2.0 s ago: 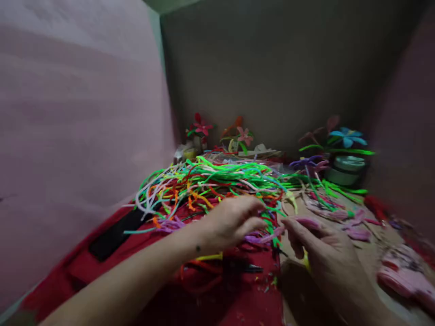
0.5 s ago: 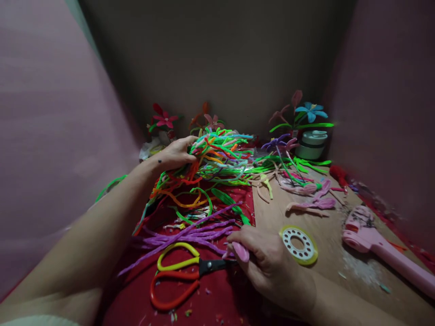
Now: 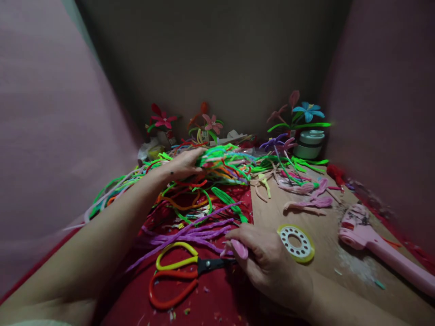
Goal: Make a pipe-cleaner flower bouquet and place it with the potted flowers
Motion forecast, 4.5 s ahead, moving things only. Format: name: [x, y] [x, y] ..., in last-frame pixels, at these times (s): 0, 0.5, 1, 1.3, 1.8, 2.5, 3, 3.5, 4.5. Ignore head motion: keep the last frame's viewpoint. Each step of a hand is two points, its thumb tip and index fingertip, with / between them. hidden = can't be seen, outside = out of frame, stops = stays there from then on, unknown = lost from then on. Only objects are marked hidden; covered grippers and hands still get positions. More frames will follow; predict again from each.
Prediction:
pile of multicolored pipe cleaners: [194, 170] [169, 179] stops
pink pipe-cleaner petal: [239, 248] [245, 239] [247, 240] [256, 224] [248, 215] [246, 217] [242, 224] [236, 219] [225, 211]
pink hot glue gun: [381, 246] [381, 246] [381, 246] [381, 246] [381, 246] [381, 246] [381, 246] [370, 239] [330, 221]
left hand: [205, 172]/[210, 154] [201, 204]/[203, 194] [172, 238]/[172, 240] [178, 229]/[177, 232] [249, 231]/[242, 236] [252, 225]/[243, 235] [252, 232]/[239, 243] [249, 227]/[236, 236] [233, 217]/[228, 231]
right hand: [236, 244]/[224, 246] [239, 236]/[230, 237] [240, 237]/[230, 238] [241, 224]/[237, 223] [245, 219]/[246, 219] [247, 209]/[243, 211] [248, 210]/[242, 224] [380, 247]/[374, 234] [323, 244]/[302, 218]

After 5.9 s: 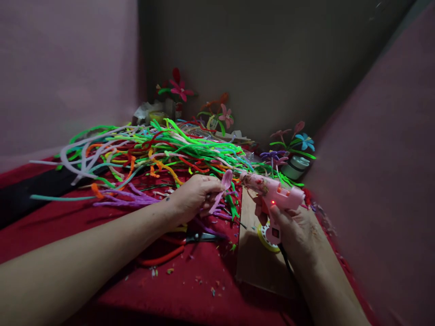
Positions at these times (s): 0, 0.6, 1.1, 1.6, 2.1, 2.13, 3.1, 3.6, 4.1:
right hand: [268, 204]/[262, 211] [269, 206]/[258, 206] [266, 206]/[261, 217] [267, 206]/[260, 215] [264, 205]/[256, 203] [264, 206]/[256, 203] [262, 207]/[257, 212] [259, 210]/[256, 212] [259, 209]/[253, 198]

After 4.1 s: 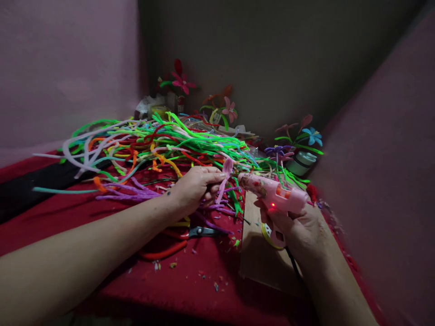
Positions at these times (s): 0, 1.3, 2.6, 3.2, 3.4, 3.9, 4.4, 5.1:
right hand: [263, 205]/[257, 193] [263, 207]/[258, 190] [262, 208]/[250, 186] [264, 207]/[259, 188] [261, 208]/[254, 188] [263, 210]/[253, 186] [263, 208]/[257, 187] [264, 208]/[257, 187]

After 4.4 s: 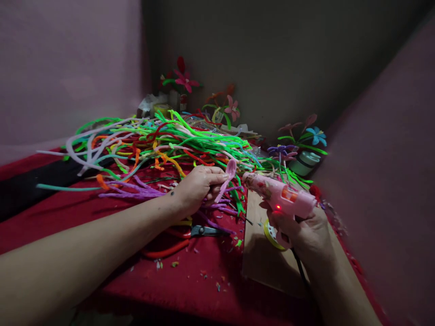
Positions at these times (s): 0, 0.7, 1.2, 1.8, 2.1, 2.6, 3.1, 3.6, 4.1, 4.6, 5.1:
pink hot glue gun: [281, 198] [281, 198] [279, 201] [276, 204] [312, 210] [332, 248] [348, 263] stops
pink pipe-cleaner petal: hidden hidden hidden hidden hidden [301, 209] [305, 208] [313, 200] [323, 191] [265, 185] [255, 183]
left hand: [230, 177]/[222, 187] [231, 177]/[222, 187] [230, 176]/[222, 187] [229, 176]/[221, 184] [231, 174]/[220, 182] [235, 176]/[224, 185] [238, 177]/[228, 186] [237, 180]/[228, 187] [236, 180]/[228, 188] [237, 183]/[230, 188] [236, 184]/[231, 185]
right hand: [267, 208]/[261, 186] [269, 208]/[261, 186] [266, 213]/[258, 186] [265, 217]/[253, 191] [301, 229]/[296, 210] [335, 255]/[330, 247] [317, 215]/[304, 210] [292, 204]/[293, 209] [329, 200]/[319, 197] [273, 194]/[271, 179] [250, 194]/[252, 185]

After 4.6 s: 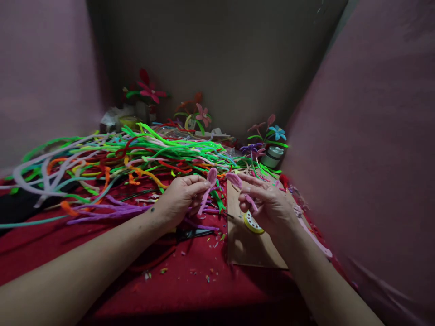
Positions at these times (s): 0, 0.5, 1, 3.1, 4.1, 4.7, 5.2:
pink pipe-cleaner petal: [236, 183] [228, 183] [263, 178] [257, 189] stops
pink pipe-cleaner petal: [275, 189] [275, 189] hidden [226, 182] [222, 187] [220, 189] [219, 189]
left hand: [212, 185]/[207, 191] [211, 186]/[208, 188] [214, 188]/[209, 188] [211, 185]/[207, 177] [216, 190]/[210, 197] stops
right hand: [242, 189]/[241, 176] [225, 193]/[226, 184] [260, 185]/[264, 189] [220, 178]/[223, 180] [221, 184]/[220, 186] [219, 186]/[218, 189] [220, 186]/[218, 190]

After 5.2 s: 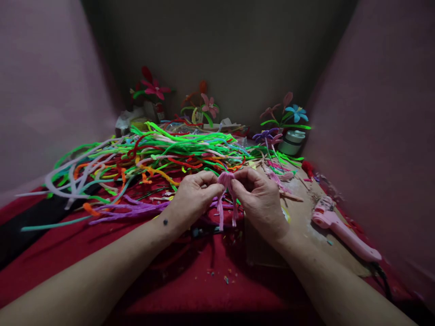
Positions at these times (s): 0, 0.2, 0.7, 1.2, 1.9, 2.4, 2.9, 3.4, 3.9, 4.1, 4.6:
left hand: [224, 186]/[222, 194] [224, 186]/[220, 195] [223, 188]/[221, 194] [223, 188]/[221, 194] [225, 180]/[223, 186] [220, 176]/[219, 185] [223, 179]/[222, 184] [223, 175]/[222, 175] [217, 174]/[219, 176] [218, 175]/[219, 177] [218, 176]/[219, 180]
right hand: [231, 179]/[229, 183] [229, 178]/[228, 182] [227, 178]/[229, 183] [229, 178]/[228, 182] [228, 176]/[224, 176] [219, 186]/[220, 192] [217, 190]/[215, 194] [225, 195]/[227, 207] [224, 188]/[230, 186] [223, 189]/[226, 192] [221, 192]/[224, 193]

